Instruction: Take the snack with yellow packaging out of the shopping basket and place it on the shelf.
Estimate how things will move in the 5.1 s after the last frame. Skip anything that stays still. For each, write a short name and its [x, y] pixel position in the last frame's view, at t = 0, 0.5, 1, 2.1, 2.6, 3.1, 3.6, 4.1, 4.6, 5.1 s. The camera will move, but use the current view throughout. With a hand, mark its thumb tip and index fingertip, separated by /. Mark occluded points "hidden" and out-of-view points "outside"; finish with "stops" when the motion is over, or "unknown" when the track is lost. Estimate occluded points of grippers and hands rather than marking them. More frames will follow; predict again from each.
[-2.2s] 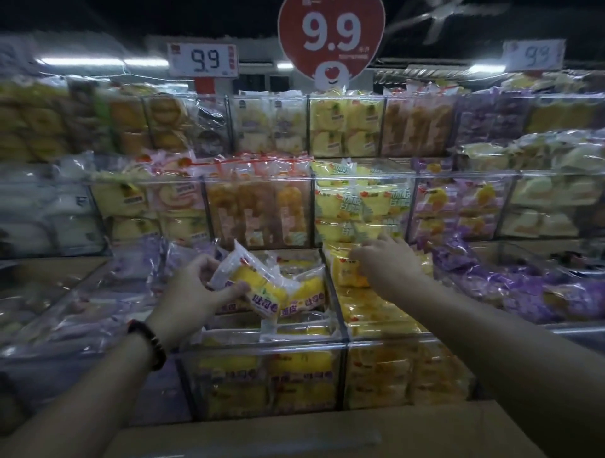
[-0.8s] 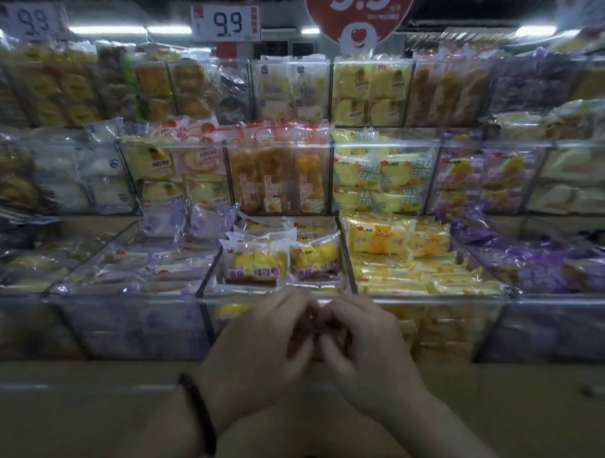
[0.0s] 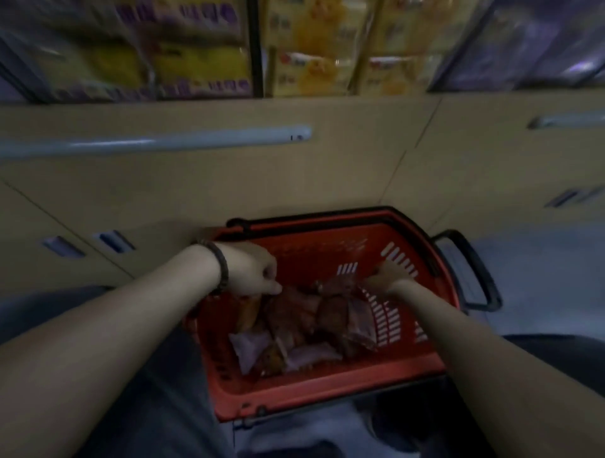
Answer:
yellow bear cake packet: [249, 312] [249, 312] [245, 314] [258, 262] [245, 256] [300, 193] [331, 191] [439, 72] outside outside
white and purple snack packet: hidden hidden hidden hidden [297, 256] [313, 223] [339, 248] [348, 143] hidden outside
left hand: [283, 290]/[268, 286] [266, 258]/[259, 262] [262, 258]/[253, 258] [253, 272]/[237, 258] [258, 250]/[256, 231] [284, 161]/[319, 183] [315, 247]/[319, 174] [291, 146]/[306, 73] unknown
right hand: [352, 283]/[368, 293] [256, 308]/[261, 316] [240, 311]/[242, 314] [294, 319]/[299, 305] [296, 266]/[313, 264] [327, 218]/[323, 200] [343, 201]/[343, 188] [477, 47]/[456, 34] outside outside

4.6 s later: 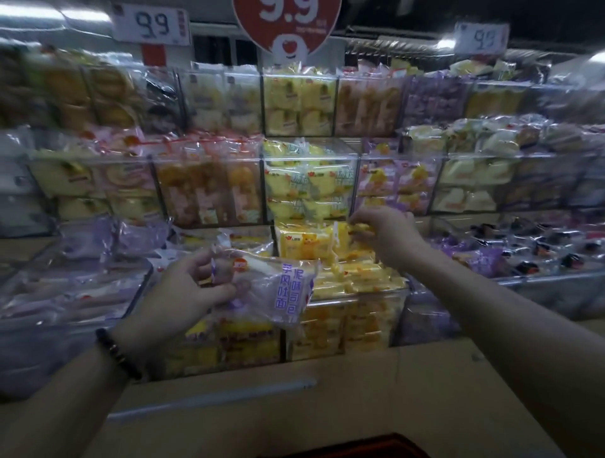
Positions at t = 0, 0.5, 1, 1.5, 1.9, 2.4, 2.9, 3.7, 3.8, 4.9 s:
white and purple snack packet: [265, 286] [229, 266] [221, 261] [153, 243] [111, 230] [134, 239] stops
left hand: [248, 286]/[244, 267] [212, 267]/[209, 253] [198, 262]/[200, 247] [134, 245]/[134, 230] [81, 230]/[80, 213] [116, 244]/[121, 224] [163, 285]/[159, 272] outside outside outside
right hand: [353, 235]/[347, 223] [352, 235]/[349, 232] [349, 257]/[345, 240] [174, 231]/[180, 202] [176, 247]/[175, 225] [173, 256]/[176, 250] [198, 306]/[201, 297] outside outside outside

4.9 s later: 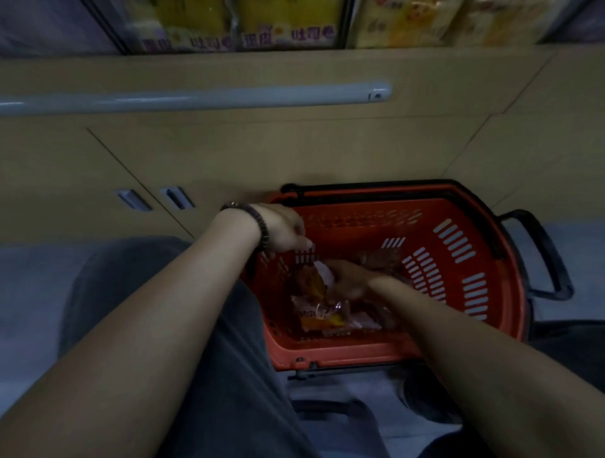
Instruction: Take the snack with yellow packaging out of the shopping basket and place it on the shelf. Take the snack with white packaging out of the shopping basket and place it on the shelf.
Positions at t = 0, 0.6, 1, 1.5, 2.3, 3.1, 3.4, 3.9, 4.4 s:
yellow toast roll packet with white edges: [320, 316] [339, 270] [345, 174] outside outside outside outside outside outside
yellow toast roll packet with white edges: [315, 280] [350, 216] [420, 100] outside outside outside outside outside outside
left hand: [315, 240]/[303, 238] [329, 275]/[319, 246] [344, 193]/[305, 141] unknown
right hand: [329, 301]/[313, 271] [359, 266]/[356, 222] [445, 168]/[442, 79] unknown

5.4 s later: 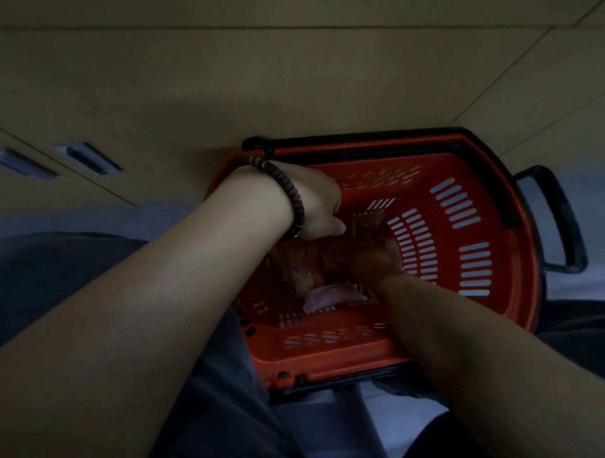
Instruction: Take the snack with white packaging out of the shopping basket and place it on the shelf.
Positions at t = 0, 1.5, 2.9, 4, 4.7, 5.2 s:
white and purple snack packet: hidden [383, 178] [410, 141] hidden hidden hidden
white and purple snack packet: hidden [405, 199] [574, 73] hidden hidden hidden
left hand: [349, 220]/[329, 211] [377, 204]/[381, 154] [391, 103]/[352, 106] unknown
right hand: [341, 251]/[357, 234] [405, 153]/[408, 145] [542, 99]/[560, 61] unknown

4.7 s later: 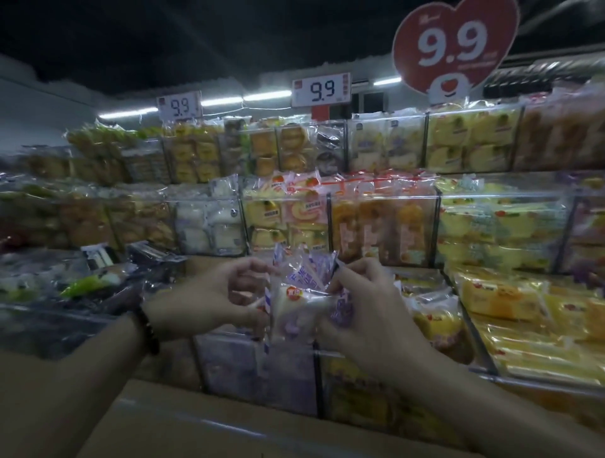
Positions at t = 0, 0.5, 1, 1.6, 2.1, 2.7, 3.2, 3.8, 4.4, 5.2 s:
white and purple snack packet: [295, 274] [259, 253] [265, 259] [267, 263] [260, 265] [262, 270] stops
white and purple snack packet: [307, 304] [288, 256] [288, 275] [293, 273] [293, 275] [299, 275] stops
left hand: [265, 321]/[278, 277] [239, 248]/[259, 236] [264, 260]/[267, 245] [270, 272]/[265, 253] [249, 268]/[251, 252] [379, 395]/[378, 389] outside outside outside outside
right hand: [318, 320]/[330, 301] [292, 248]/[284, 221] [290, 266]/[279, 249] [294, 263]/[288, 245] [301, 273]/[297, 247] [373, 375]/[379, 373] outside outside outside outside

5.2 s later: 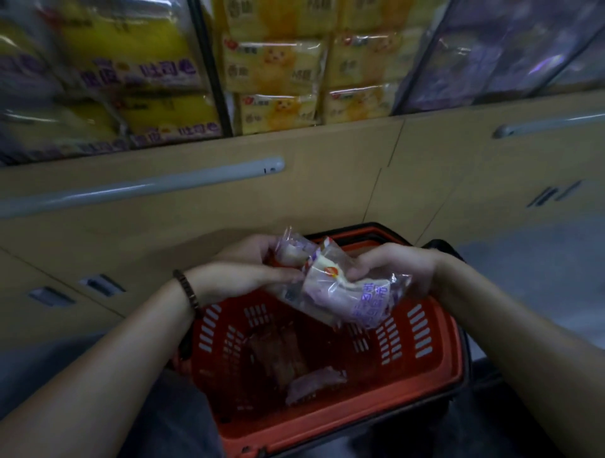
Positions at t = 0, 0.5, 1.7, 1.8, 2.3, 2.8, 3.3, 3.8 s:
white and purple snack packet: [301, 274] [288, 251] [292, 262] [290, 260] [267, 280] [259, 313] [194, 217] hidden
white and purple snack packet: [352, 289] [389, 219] [365, 222] [364, 220] [339, 270] [317, 304] [231, 256] hidden
left hand: [302, 278]/[312, 255] [279, 240]/[277, 233] [282, 254]/[281, 224] [283, 252]/[278, 229] [286, 246]/[290, 244] [290, 243]/[309, 257] [182, 270]/[184, 195] unknown
right hand: [352, 287]/[334, 294] [401, 204]/[368, 224] [374, 229]/[363, 218] [375, 224]/[365, 212] [350, 274]/[347, 250] [307, 284]/[310, 266] [223, 221]/[229, 203] unknown

